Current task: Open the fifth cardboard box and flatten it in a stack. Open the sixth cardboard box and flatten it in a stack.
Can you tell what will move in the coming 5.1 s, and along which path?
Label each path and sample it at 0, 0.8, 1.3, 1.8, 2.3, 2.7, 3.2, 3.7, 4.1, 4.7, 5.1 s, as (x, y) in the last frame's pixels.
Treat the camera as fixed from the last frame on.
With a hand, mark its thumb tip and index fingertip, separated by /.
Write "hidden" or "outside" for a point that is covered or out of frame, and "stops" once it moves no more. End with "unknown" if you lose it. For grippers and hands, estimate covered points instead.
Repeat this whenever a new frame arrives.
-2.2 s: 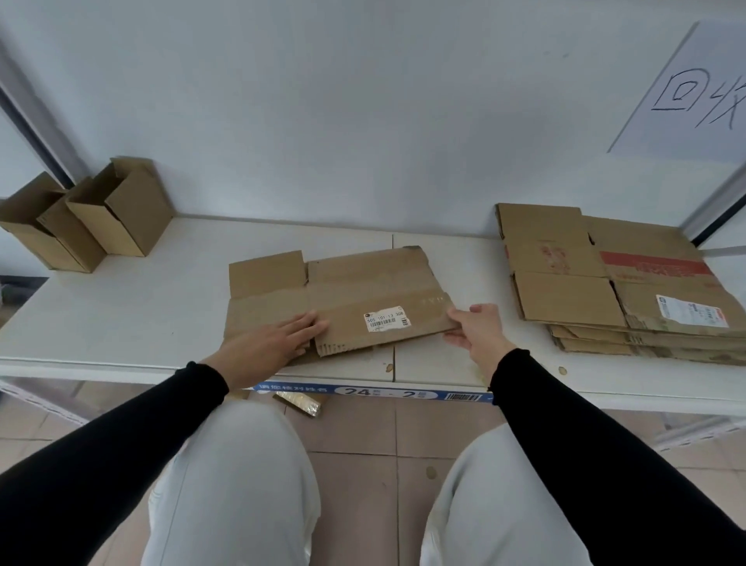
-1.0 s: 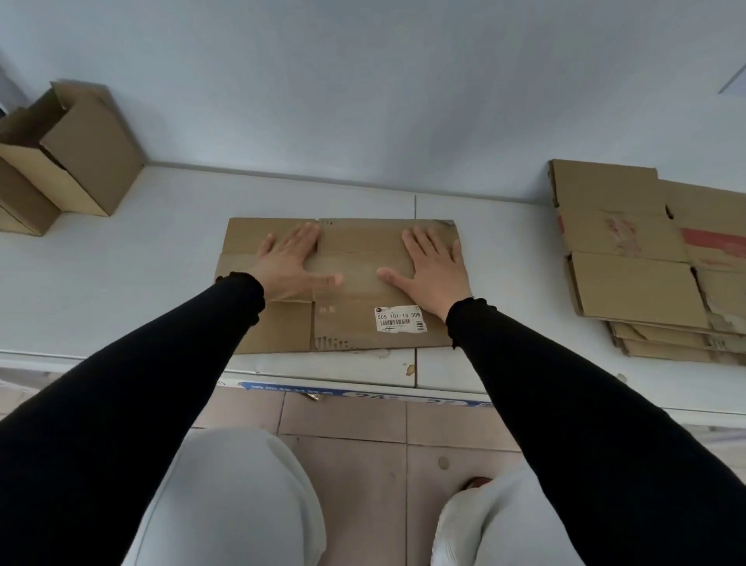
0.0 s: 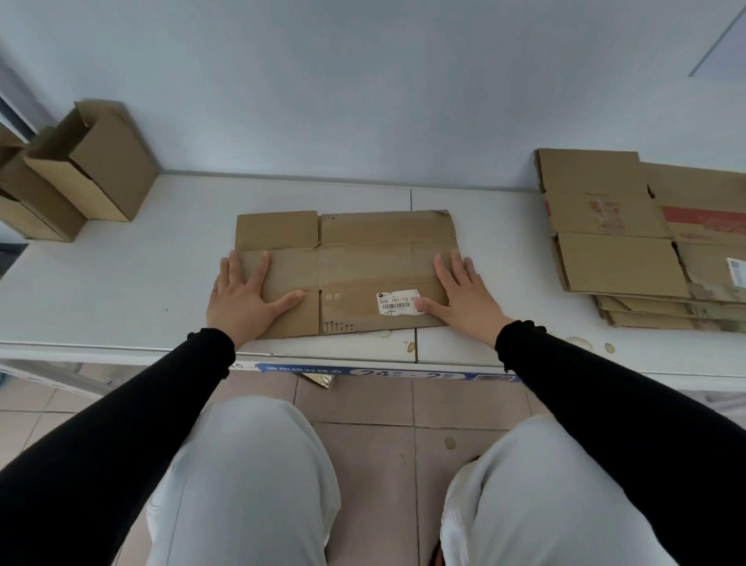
large flattened cardboard box with barcode label: (344, 273) (494, 217) (651, 224) (642, 222) (643, 225) (675, 211) stops
small brown cardboard box: (93, 163) (93, 163) (93, 163) (93, 163) (93, 163) (93, 163) (93, 163) (93, 163) (93, 161) (300, 232) (387, 282)
left hand: (299, 292)/(262, 253) (415, 218)/(390, 162) (588, 206)/(587, 159) (598, 207)/(577, 170) (593, 208)/(577, 177) (530, 190)/(527, 151) (228, 196)/(219, 161) (19, 177)/(17, 146) (33, 169)/(48, 170) (264, 210)/(242, 222) (353, 255)/(347, 276)
right hand: (417, 299)/(439, 256) (626, 253)/(660, 205) outside outside outside (661, 200)/(650, 181) (334, 162)/(325, 146) (106, 169)/(92, 144) (87, 177)/(78, 166) (288, 171)/(287, 181) (437, 234)/(434, 211)

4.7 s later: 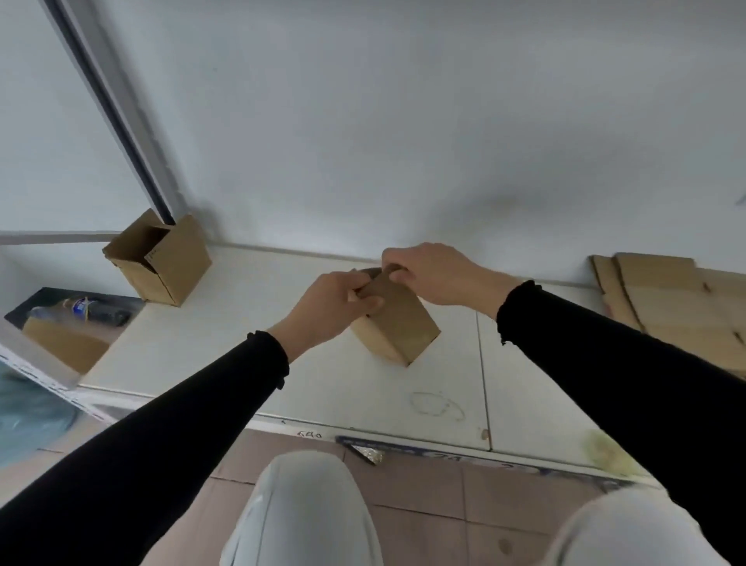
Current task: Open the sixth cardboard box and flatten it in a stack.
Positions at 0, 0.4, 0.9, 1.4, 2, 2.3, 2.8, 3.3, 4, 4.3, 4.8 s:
small brown cardboard box: (394, 317) (471, 370) (468, 374) (467, 377) (468, 377) (468, 373) (515, 351) (484, 379) stops
strip of clear packing tape: hidden hidden hidden hidden hidden hidden hidden (506, 349) (497, 351) (511, 345) (521, 340)
left hand: (378, 301)/(362, 310) (448, 345)/(440, 363) (491, 360)/(484, 323) (491, 363)/(481, 322) (492, 366)/(481, 322) (490, 366)/(482, 323) (502, 378)/(509, 309) (483, 398)/(468, 340) (473, 395)/(475, 348) (479, 398)/(482, 350) (476, 396)/(480, 351)
right hand: (396, 269)/(394, 277) (526, 332)/(519, 310) (513, 375)/(512, 332) (517, 356)/(517, 356) (512, 361)/(520, 362) (542, 362)/(532, 362) (528, 321)/(527, 331) (543, 337)/(536, 337) (504, 353)/(496, 339) (517, 341)/(518, 346) (536, 342)/(524, 350)

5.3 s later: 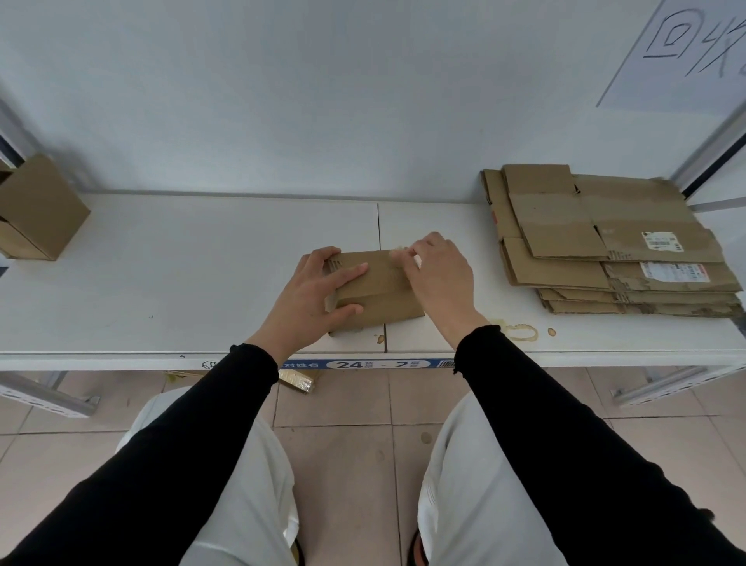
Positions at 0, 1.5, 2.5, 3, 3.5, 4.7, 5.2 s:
small brown cardboard box: (373, 289) (371, 287) (388, 288) (382, 282) (373, 287) (356, 249) (343, 290)
strip of clear packing tape: (399, 253) (434, 262) (487, 333) hidden hidden hidden hidden
left hand: (358, 304)/(363, 265) (350, 305)/(352, 267) (365, 301)/(366, 260) (374, 271)/(342, 225) (352, 251)/(351, 248) (335, 248)/(348, 223) (335, 325)/(348, 300)
right hand: (401, 249)/(411, 261) (431, 268)/(431, 269) (505, 314)/(491, 315) (411, 250)/(410, 245) (407, 250)/(406, 268) (458, 223)/(413, 241) (366, 286)/(366, 267)

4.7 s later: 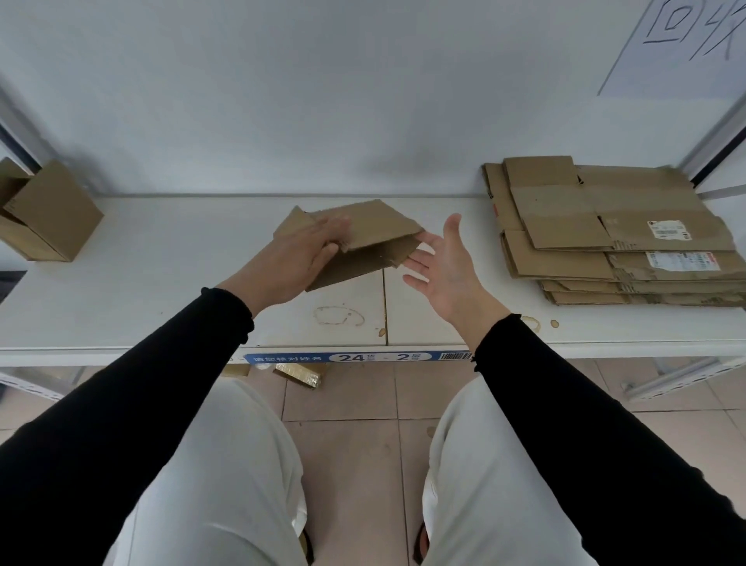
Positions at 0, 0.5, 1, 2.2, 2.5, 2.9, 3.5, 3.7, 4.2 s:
small brown cardboard box: (350, 242) (343, 285) (343, 285) (372, 263) (495, 205) (600, 187) (592, 193) (594, 192) (599, 184)
left hand: (332, 243)/(345, 218) (337, 319)/(349, 295) (343, 281)/(331, 256) (350, 276)/(332, 237) (454, 224)/(447, 184) (565, 195)/(557, 162) (561, 197)/(551, 178) (557, 200)/(545, 182) (449, 203)/(449, 178)
right hand: (453, 216)/(411, 235) (367, 281)/(367, 262) (358, 289)/(365, 264) (400, 281)/(413, 244) (527, 229)/(541, 194) (625, 208)/(644, 187) (625, 207)/(633, 206) (625, 204)/(631, 210) (532, 181)/(523, 169)

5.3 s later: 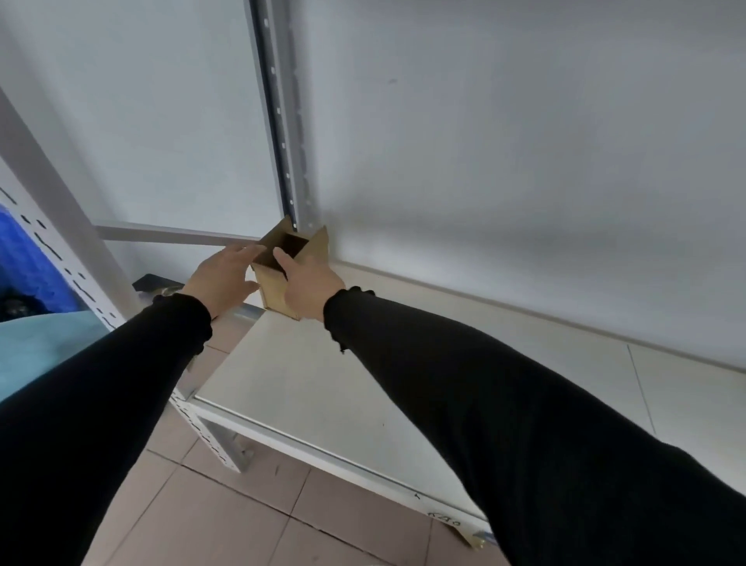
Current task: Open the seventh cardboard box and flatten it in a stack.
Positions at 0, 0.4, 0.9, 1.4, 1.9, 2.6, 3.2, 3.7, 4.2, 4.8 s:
small brown cardboard box: (290, 268) (341, 297) (741, 495) outside outside (742, 539) outside outside outside outside
left hand: (252, 284)/(260, 249) (318, 291)/(321, 300) (669, 427)/(659, 426) (700, 482)/(681, 408) (745, 496)/(708, 428) (736, 493)/(707, 427) outside/(721, 436) outside outside/(714, 469) (729, 547)/(736, 470)
right hand: (293, 289)/(282, 252) (367, 296)/(369, 304) (690, 385)/(684, 392) outside outside outside outside outside outside outside

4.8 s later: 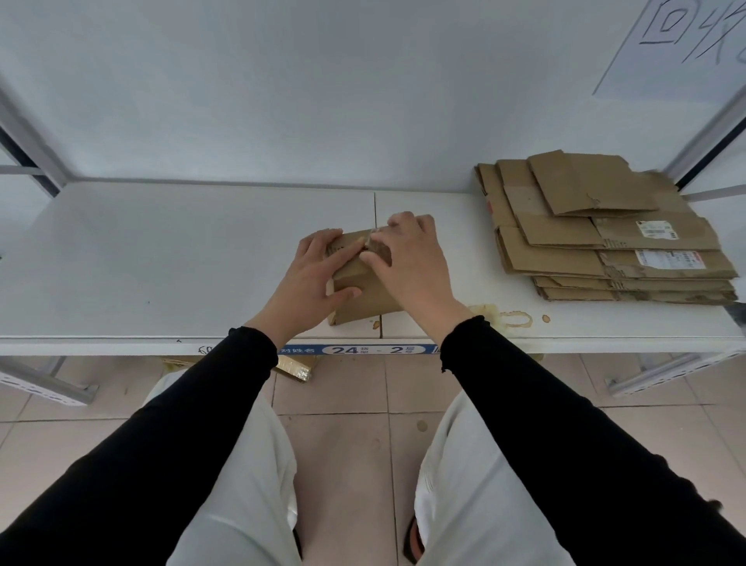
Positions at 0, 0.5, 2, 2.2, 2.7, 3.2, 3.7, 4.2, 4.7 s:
small brown cardboard box: (367, 277) (377, 277) (382, 274) (381, 273) (382, 272) (382, 273) (382, 274) (374, 276) (370, 275)
strip of clear packing tape: (372, 244) (418, 238) hidden (427, 246) (478, 306) (473, 313) (474, 310) hidden hidden
left hand: (357, 288)/(357, 239) (360, 290)/(360, 242) (368, 278)/(358, 240) (368, 276)/(357, 239) (367, 274)/(356, 237) (368, 273)/(356, 237) (369, 275)/(359, 237) (353, 230)/(348, 218) (354, 242)/(351, 231)
right hand: (367, 248)/(376, 240) (441, 224)/(425, 222) (419, 244)/(415, 258) (429, 250)/(430, 247) (486, 298)/(481, 301) (480, 330)/(471, 325) (487, 250)/(487, 237) (413, 237)/(415, 226) (411, 224)/(435, 248)

